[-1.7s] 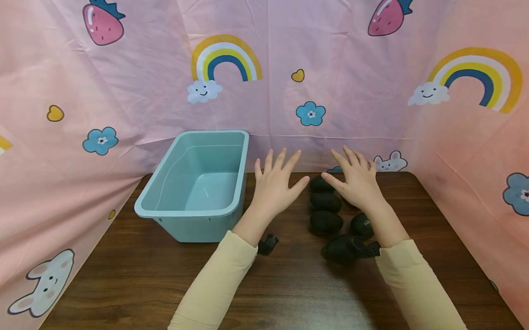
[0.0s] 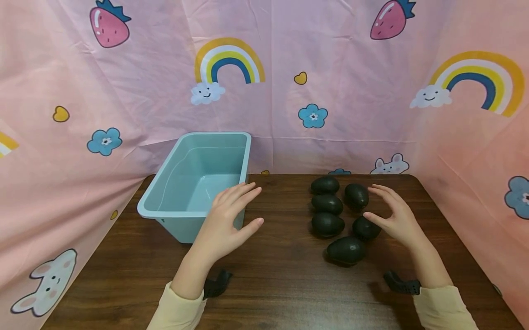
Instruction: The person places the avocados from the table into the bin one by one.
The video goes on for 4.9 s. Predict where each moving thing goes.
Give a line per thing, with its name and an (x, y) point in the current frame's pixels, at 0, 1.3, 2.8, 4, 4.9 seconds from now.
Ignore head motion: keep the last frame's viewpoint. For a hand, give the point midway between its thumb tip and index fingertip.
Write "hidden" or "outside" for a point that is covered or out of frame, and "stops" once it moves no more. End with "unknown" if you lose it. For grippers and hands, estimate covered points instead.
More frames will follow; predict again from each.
left hand: (254, 204) (215, 212) (204, 217) stops
right hand: (357, 201) (364, 213) (361, 221) (356, 225) (355, 224)

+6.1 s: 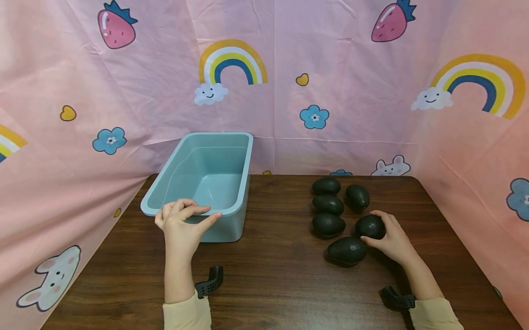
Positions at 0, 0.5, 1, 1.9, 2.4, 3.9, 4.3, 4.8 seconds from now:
dark green avocado: (369, 228) (371, 226) (372, 224) (372, 219) (366, 214) (339, 198) (324, 193) (308, 191)
right hand: (357, 225) (360, 223) (361, 221) (363, 217) (357, 213) (329, 195) (314, 189) (298, 188)

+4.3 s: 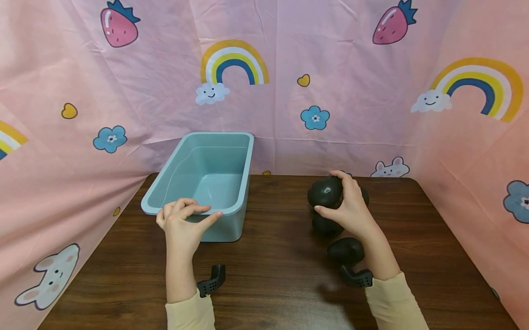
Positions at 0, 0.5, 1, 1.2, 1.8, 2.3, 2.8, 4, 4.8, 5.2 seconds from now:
dark green avocado: (325, 193) (309, 191) (294, 190) (289, 191) (276, 185) (263, 180) (251, 181) (233, 182) (225, 188) (223, 191)
right hand: (315, 190) (298, 188) (284, 187) (278, 187) (263, 180) (250, 176) (239, 177) (221, 178) (214, 184) (213, 186)

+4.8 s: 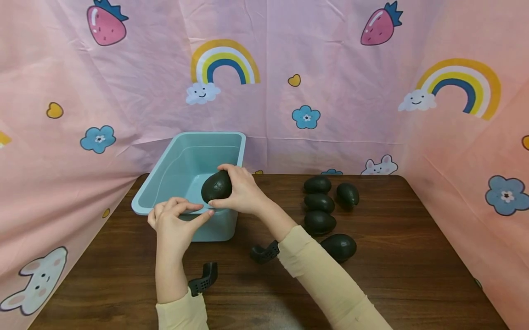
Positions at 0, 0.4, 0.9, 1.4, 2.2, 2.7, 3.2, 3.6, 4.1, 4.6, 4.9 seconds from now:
right hand: (206, 184) (205, 186) (205, 186) (207, 185) (217, 183) (230, 183) (242, 185) (254, 186) (269, 190) (283, 194) (289, 198)

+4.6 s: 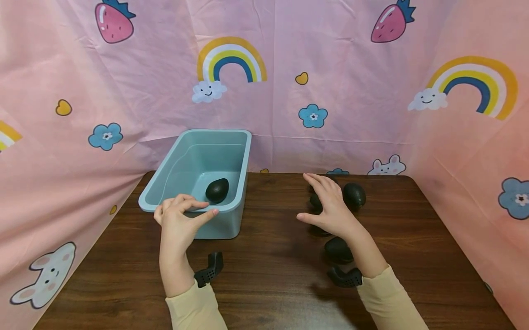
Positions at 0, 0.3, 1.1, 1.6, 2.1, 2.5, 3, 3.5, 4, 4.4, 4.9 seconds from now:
right hand: (291, 194) (296, 197) (318, 211) (327, 220) (329, 226) (330, 234) (332, 241) (333, 246) stops

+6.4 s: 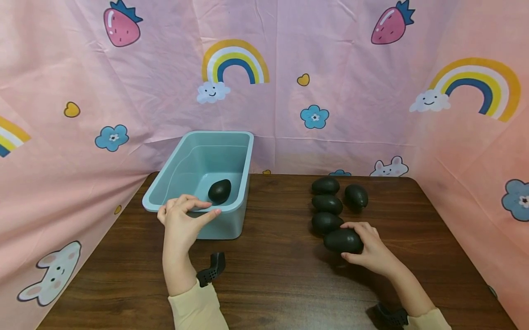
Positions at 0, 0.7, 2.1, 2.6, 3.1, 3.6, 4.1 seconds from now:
dark green avocado: (344, 241) (345, 236) (325, 219) (314, 216) (304, 207) (295, 201) (288, 197)
right hand: (333, 241) (334, 236) (313, 218) (303, 215) (294, 207) (284, 200) (277, 197)

